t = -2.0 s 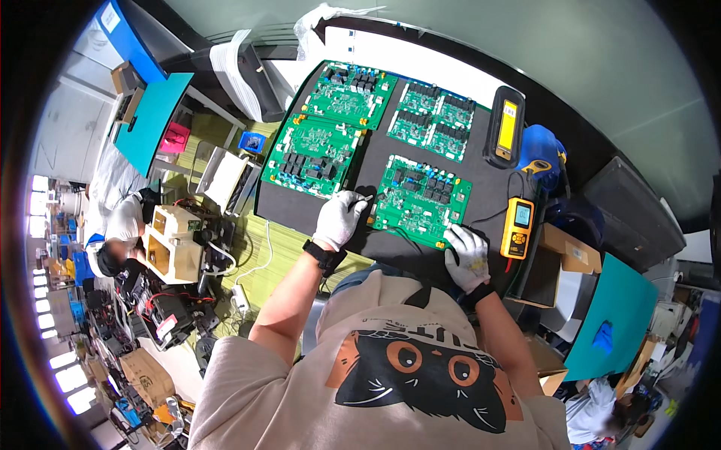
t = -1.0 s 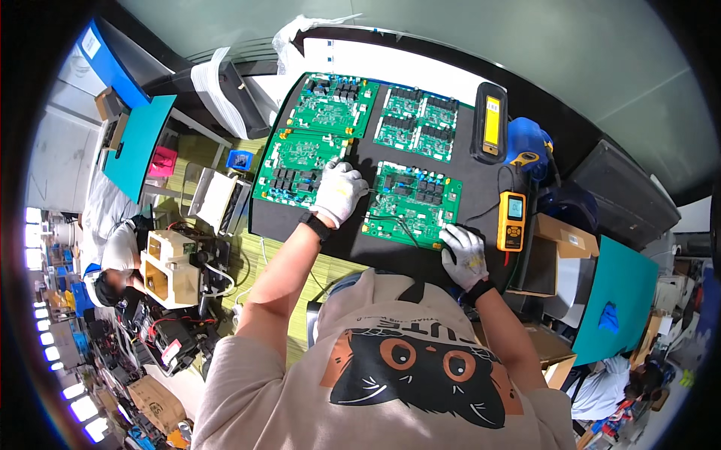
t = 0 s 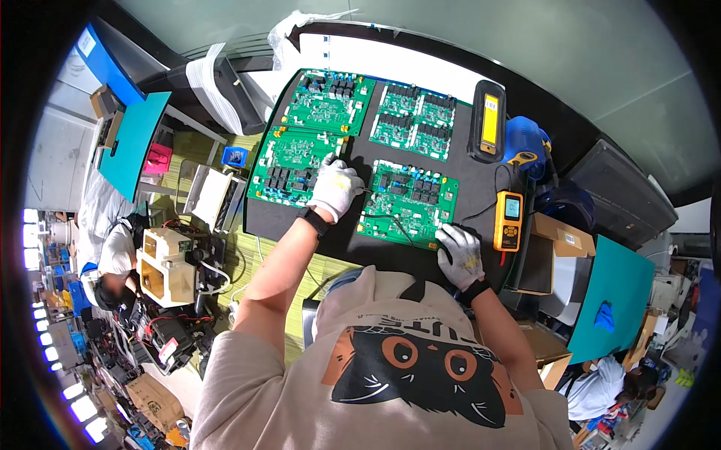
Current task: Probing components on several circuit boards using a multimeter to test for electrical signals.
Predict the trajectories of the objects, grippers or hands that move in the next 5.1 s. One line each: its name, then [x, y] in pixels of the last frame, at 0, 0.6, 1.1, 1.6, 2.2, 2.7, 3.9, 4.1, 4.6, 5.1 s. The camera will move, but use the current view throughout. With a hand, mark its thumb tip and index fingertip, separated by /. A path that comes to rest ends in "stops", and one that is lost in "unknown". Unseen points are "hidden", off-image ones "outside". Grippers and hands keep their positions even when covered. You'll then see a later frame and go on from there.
black multimeter test probe: [363, 189] [363, 189] [363, 189] [371, 211] [384, 210] [392, 229] [391, 237] [390, 230] [392, 231] [395, 211]
left hand: [358, 190]/[358, 188] [358, 189]/[357, 188] [359, 190]/[358, 188] [375, 212]/[366, 211] [392, 211]/[384, 208] [402, 227]/[394, 227] [398, 239]/[389, 234] [398, 232]/[388, 230] [400, 231]/[391, 230] [401, 210]/[394, 211]
right hand: [442, 252]/[440, 233] [442, 251]/[439, 234] [442, 252]/[439, 233] [441, 251]/[438, 233] [441, 259]/[436, 236] [454, 276]/[451, 261] [487, 278]/[485, 269] [471, 275]/[466, 264] [474, 292]/[480, 291] [457, 262]/[464, 260]

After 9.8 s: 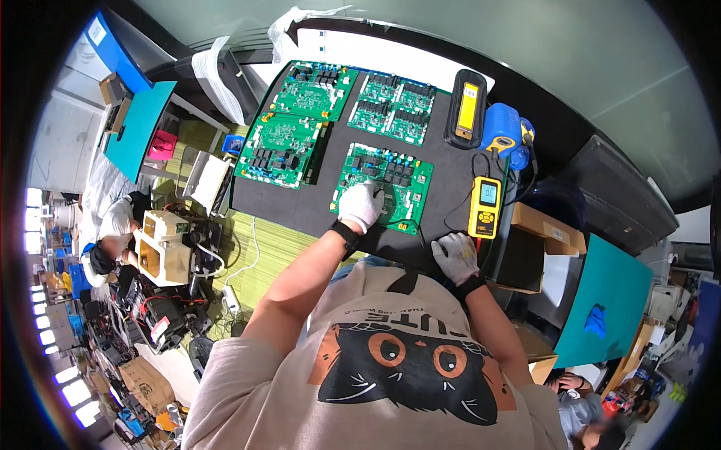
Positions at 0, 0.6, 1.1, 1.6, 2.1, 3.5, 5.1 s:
black multimeter test probe: [376, 191] [379, 189] [382, 187] [378, 189] [375, 190] [373, 247] [370, 195]
left hand: [382, 192]/[375, 192] [386, 191]/[377, 192] [387, 190]/[378, 191] [384, 189]/[374, 191] [382, 190]/[374, 191] [375, 252]/[374, 243] [377, 194]/[368, 197]
right hand: [434, 245]/[441, 247] [433, 246]/[441, 247] [433, 244]/[440, 247] [431, 244]/[438, 248] [430, 245]/[437, 248] [444, 300]/[447, 302] [440, 246]/[446, 254]

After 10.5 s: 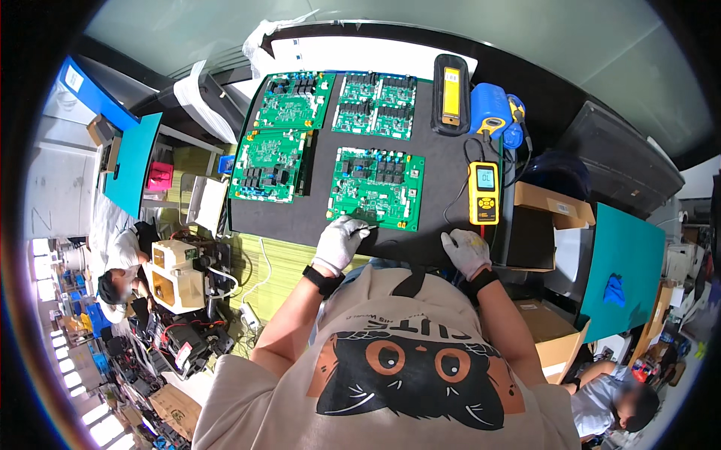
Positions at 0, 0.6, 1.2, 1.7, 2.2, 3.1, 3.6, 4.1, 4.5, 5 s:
black multimeter test probe: [364, 228] [373, 211] [380, 210] [383, 210] [384, 211] [376, 200] [379, 197] [384, 196] stops
left hand: [367, 233]/[365, 225] [378, 217]/[376, 211] [380, 214]/[377, 211] [379, 212]/[379, 209] [380, 213]/[378, 211] [381, 206]/[377, 197] [384, 201]/[380, 193] stops

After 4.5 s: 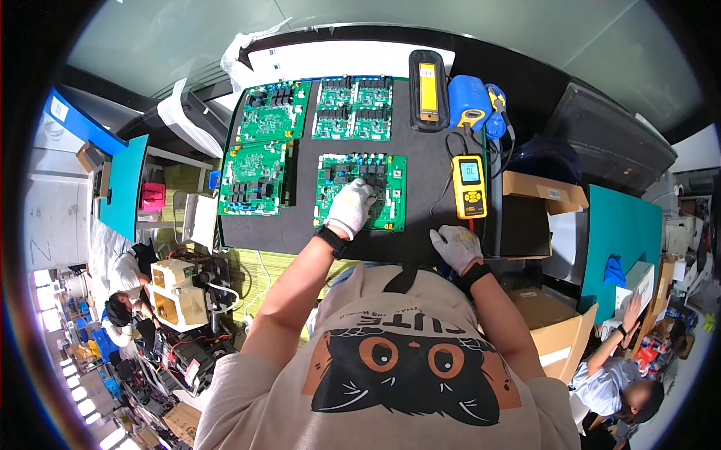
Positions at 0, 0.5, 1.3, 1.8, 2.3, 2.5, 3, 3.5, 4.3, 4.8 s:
black multimeter test probe: [371, 196] [371, 196] [371, 196] [360, 208] [361, 204] [362, 202] [352, 207] [373, 219] [381, 216] [384, 214]
left hand: [372, 200]/[371, 194] [371, 202]/[370, 196] [372, 201]/[370, 196] [366, 209]/[358, 206] [368, 204]/[359, 204] [367, 202]/[359, 202] [361, 207]/[353, 205] [379, 216]/[372, 216] [386, 215]/[378, 216] [388, 215]/[378, 218]
right hand: [432, 233]/[442, 239] [432, 233]/[441, 239] [432, 233]/[441, 238] [446, 237]/[452, 237] [501, 225]/[501, 229] [454, 230]/[461, 238] [439, 233]/[447, 243] [441, 233]/[449, 245] unknown

